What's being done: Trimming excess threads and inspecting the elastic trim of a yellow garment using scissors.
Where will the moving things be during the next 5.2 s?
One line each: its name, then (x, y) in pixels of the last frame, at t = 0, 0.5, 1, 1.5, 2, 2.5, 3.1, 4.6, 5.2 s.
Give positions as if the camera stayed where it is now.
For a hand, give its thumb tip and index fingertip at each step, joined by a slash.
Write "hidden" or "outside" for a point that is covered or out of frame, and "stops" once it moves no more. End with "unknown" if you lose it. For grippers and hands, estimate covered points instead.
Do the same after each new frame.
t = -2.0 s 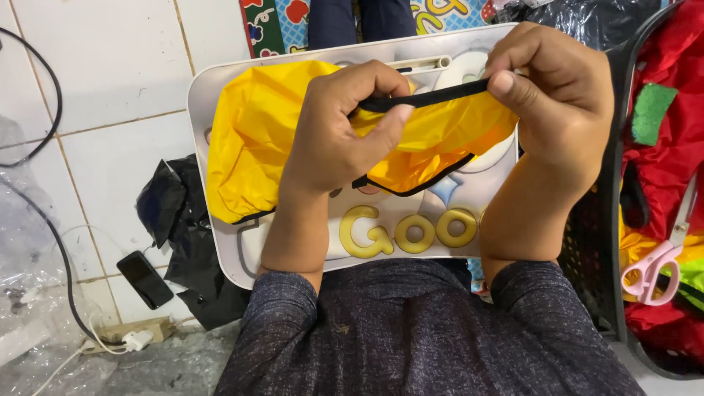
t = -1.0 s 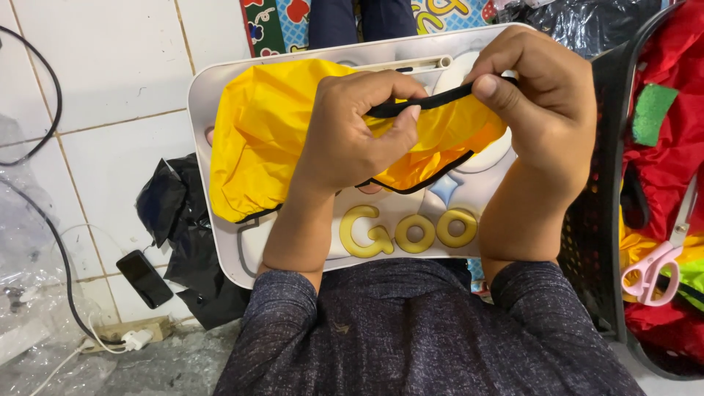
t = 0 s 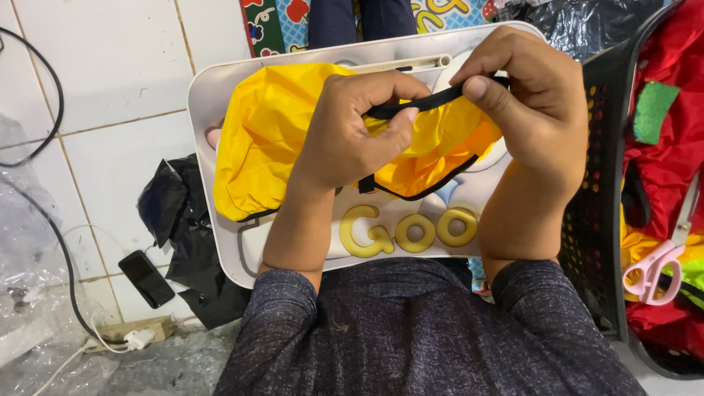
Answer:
yellow garment with black elastic trim: (374, 130) (376, 130) (376, 124) (371, 123) (352, 134) (355, 133) (357, 133) (365, 131) (363, 132)
left hand: (411, 121)/(424, 107) (415, 121)/(422, 110) (414, 110)/(422, 105) (412, 107)/(419, 99) (413, 91)/(417, 87) (427, 96)/(428, 91) (428, 99)/(432, 95) (427, 91)/(427, 75) (428, 98)/(423, 76)
right hand: (465, 84)/(463, 85) (460, 88)/(461, 86) (463, 80)/(463, 79) (447, 74)/(455, 70) (452, 83)/(460, 69) (444, 84)/(451, 82) (449, 87)/(457, 84) (453, 79)/(456, 70) (458, 70)/(467, 63)

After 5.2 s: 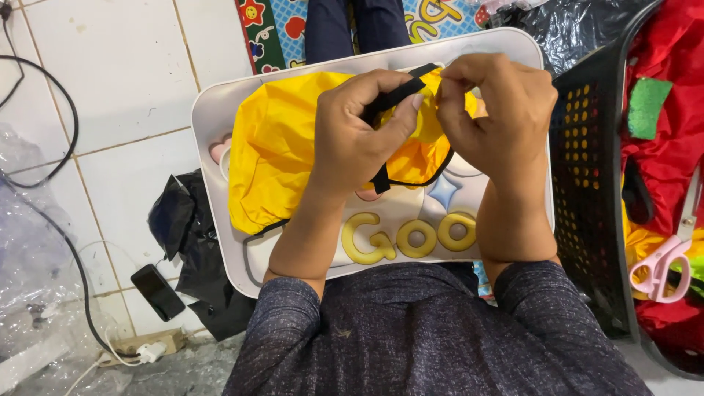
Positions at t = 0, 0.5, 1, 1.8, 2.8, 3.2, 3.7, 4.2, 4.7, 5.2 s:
yellow garment with black elastic trim: (357, 141) (351, 144) (362, 140) (366, 138) (367, 138) (369, 138) (378, 141) (390, 138) (397, 145) (392, 134)
left hand: (417, 107)/(412, 87) (404, 97)/(414, 72) (415, 110)/(408, 97) (359, 95)/(370, 110) (364, 95)/(378, 101) (366, 94)/(385, 94) (396, 106)/(406, 103) (378, 121)/(396, 81) (403, 121)/(401, 101) (383, 119)/(398, 103)
right hand: (446, 80)/(453, 72) (429, 107)/(435, 95) (445, 92)/(464, 87) (519, 53)/(522, 46) (496, 58)/(504, 56) (491, 56)/(500, 53) (416, 115)/(426, 81) (437, 95)/(445, 86) (440, 88)/(442, 85) (448, 85)/(454, 78)

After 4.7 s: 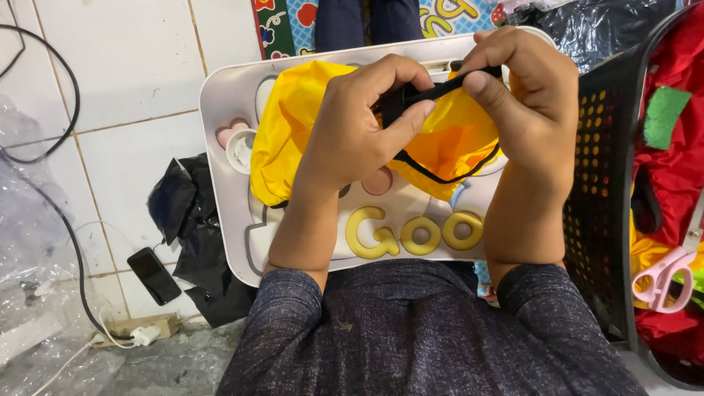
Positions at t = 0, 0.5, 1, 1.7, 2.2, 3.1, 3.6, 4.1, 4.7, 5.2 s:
yellow garment with black elastic trim: (416, 137) (410, 125) (416, 133) (407, 123) (409, 123) (417, 131) (393, 107) (394, 116) (419, 123) (416, 122)
left hand: (425, 113)/(425, 91) (403, 109)/(421, 93) (420, 112)/(416, 90) (403, 107)/(413, 62) (403, 112)/(418, 70) (416, 102)/(420, 53) (427, 106)/(414, 67) (433, 111)/(432, 86) (429, 109)/(436, 90) (426, 104)/(418, 66)
right hand: (464, 81)/(467, 78) (472, 78)/(479, 71) (464, 74)/(482, 80) (467, 46)/(486, 71) (472, 72)/(494, 78) (446, 79)/(463, 82) (463, 73)/(490, 85) (420, 116)/(476, 72) (455, 68)/(472, 65) (438, 97)/(447, 78)

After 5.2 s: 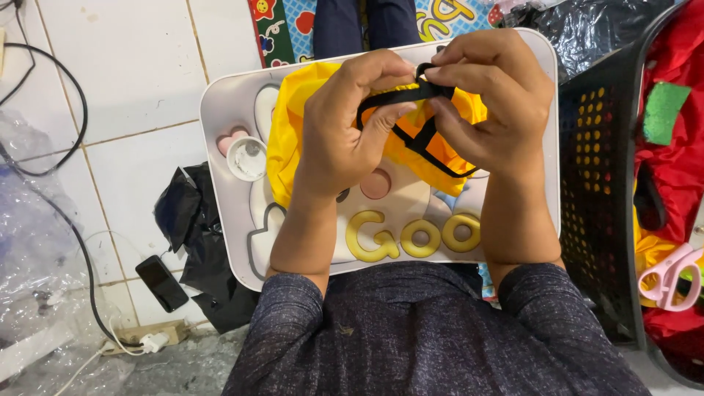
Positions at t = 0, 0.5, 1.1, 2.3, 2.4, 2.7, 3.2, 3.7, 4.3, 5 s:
left hand: (414, 105)/(402, 68) (426, 102)/(419, 102) (422, 113)/(421, 98) (413, 102)/(428, 83) (414, 100)/(426, 90) (406, 101)/(422, 95) (416, 104)/(420, 103) (405, 98)/(414, 105) (420, 100)/(417, 78) (394, 102)/(381, 125)
right hand: (427, 97)/(434, 78) (441, 83)/(450, 88) (428, 87)/(443, 85) (446, 88)/(456, 84) (448, 88)/(454, 85) (453, 93)/(449, 90) (438, 103)/(438, 92) (448, 91)/(446, 93) (423, 83)/(437, 88) (449, 87)/(477, 111)

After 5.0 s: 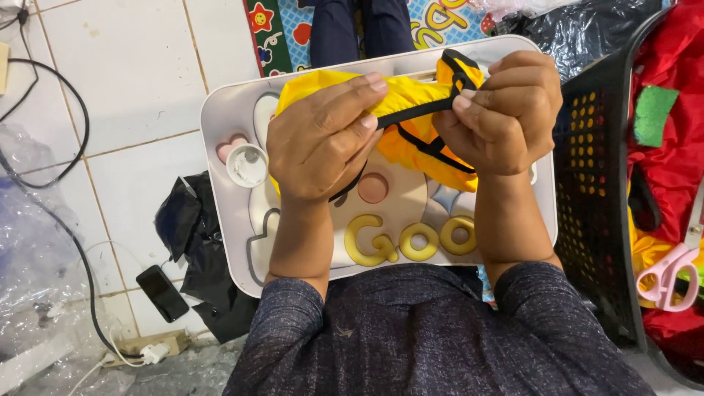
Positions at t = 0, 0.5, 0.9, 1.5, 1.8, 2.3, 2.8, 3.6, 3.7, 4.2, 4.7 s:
yellow garment with black elastic trim: (401, 121) (401, 124) (396, 124) (389, 120) (397, 116) (393, 129) (390, 129) (404, 122) (403, 118) (411, 120) (413, 123)
left hand: (384, 107)/(371, 129) (382, 109)/(367, 134) (386, 113)/(365, 136) (375, 95)/(378, 93) (367, 98)/(370, 95) (343, 102)/(355, 108) (369, 116)/(375, 111) (384, 100)/(385, 89) (381, 94)/(380, 91) (375, 95)/(369, 95) (352, 90)/(351, 103)
right hand: (437, 91)/(465, 113) (444, 97)/(460, 115) (447, 100)/(459, 119) (458, 84)/(457, 89) (501, 85)/(497, 76) (495, 91)/(490, 83) (463, 99)/(457, 92) (465, 80)/(464, 83) (465, 80)/(465, 80) (490, 66)/(492, 71) (475, 71)/(479, 69)

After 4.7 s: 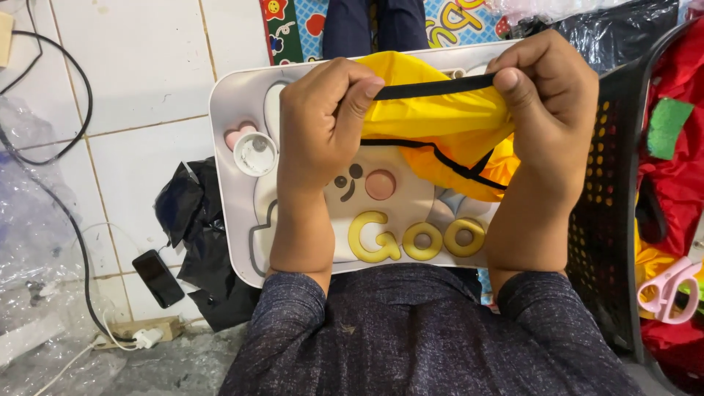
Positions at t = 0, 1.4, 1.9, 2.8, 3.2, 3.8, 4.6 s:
yellow garment with black elastic trim: (435, 119) (411, 110) (416, 116) (429, 115) (439, 116) (436, 121) (426, 136)
left hand: (380, 80)/(375, 94) (359, 135)/(343, 155) (410, 144)/(413, 142) (382, 86)/(377, 104) (383, 93)/(380, 97) (352, 93)/(356, 110) (419, 123)/(421, 109)
right hand: (500, 71)/(504, 70) (545, 65)/(550, 107) (422, 140)/(462, 113) (489, 80)/(517, 94) (517, 74)/(508, 72) (534, 71)/(520, 70) (432, 123)/(445, 99)

